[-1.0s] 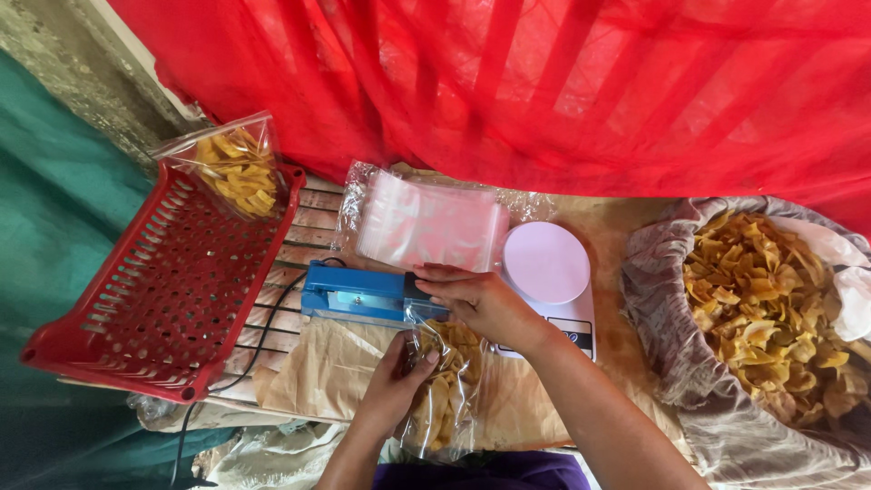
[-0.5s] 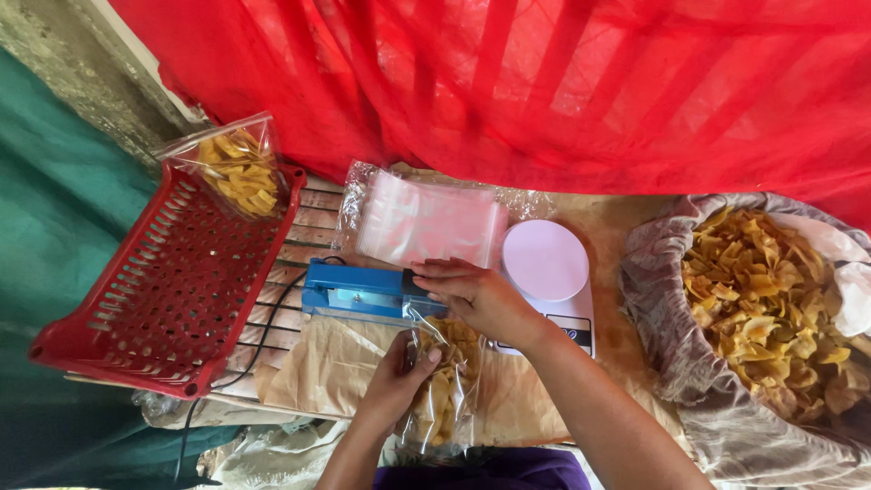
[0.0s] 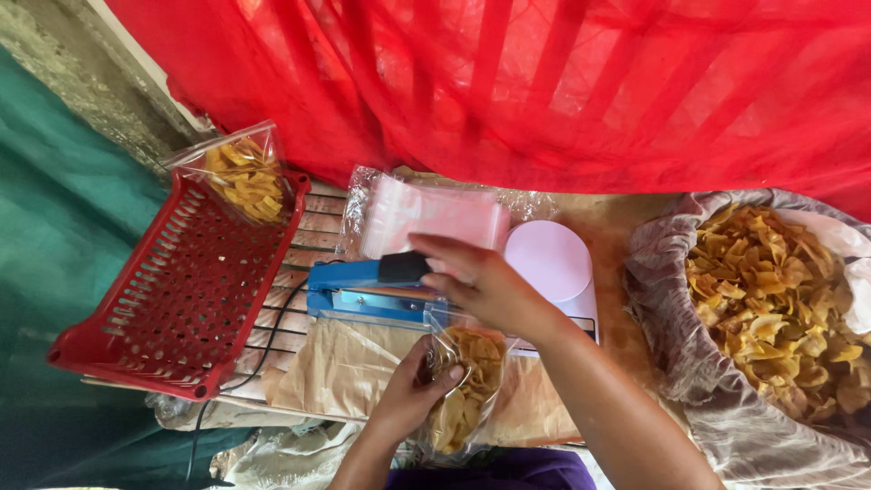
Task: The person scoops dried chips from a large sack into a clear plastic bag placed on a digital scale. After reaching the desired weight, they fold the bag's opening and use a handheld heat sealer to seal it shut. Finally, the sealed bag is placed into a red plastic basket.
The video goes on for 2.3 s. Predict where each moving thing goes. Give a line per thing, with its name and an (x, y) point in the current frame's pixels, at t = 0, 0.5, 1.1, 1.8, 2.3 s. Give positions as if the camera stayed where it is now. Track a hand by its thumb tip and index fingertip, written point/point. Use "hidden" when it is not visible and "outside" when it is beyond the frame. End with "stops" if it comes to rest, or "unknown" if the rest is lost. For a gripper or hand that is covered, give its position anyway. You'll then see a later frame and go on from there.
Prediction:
clear plastic bag of chips: (464, 384) (477, 390) (160, 223) (231, 201) (220, 195)
left hand: (461, 369)/(455, 338) (485, 400)/(476, 346) (173, 241)/(127, 201) (249, 245)/(216, 200) (226, 235)/(149, 206)
right hand: (432, 280)/(415, 242) (469, 322)/(469, 316) (524, 291)/(521, 274) (525, 300)/(520, 287) (522, 266)/(523, 251)

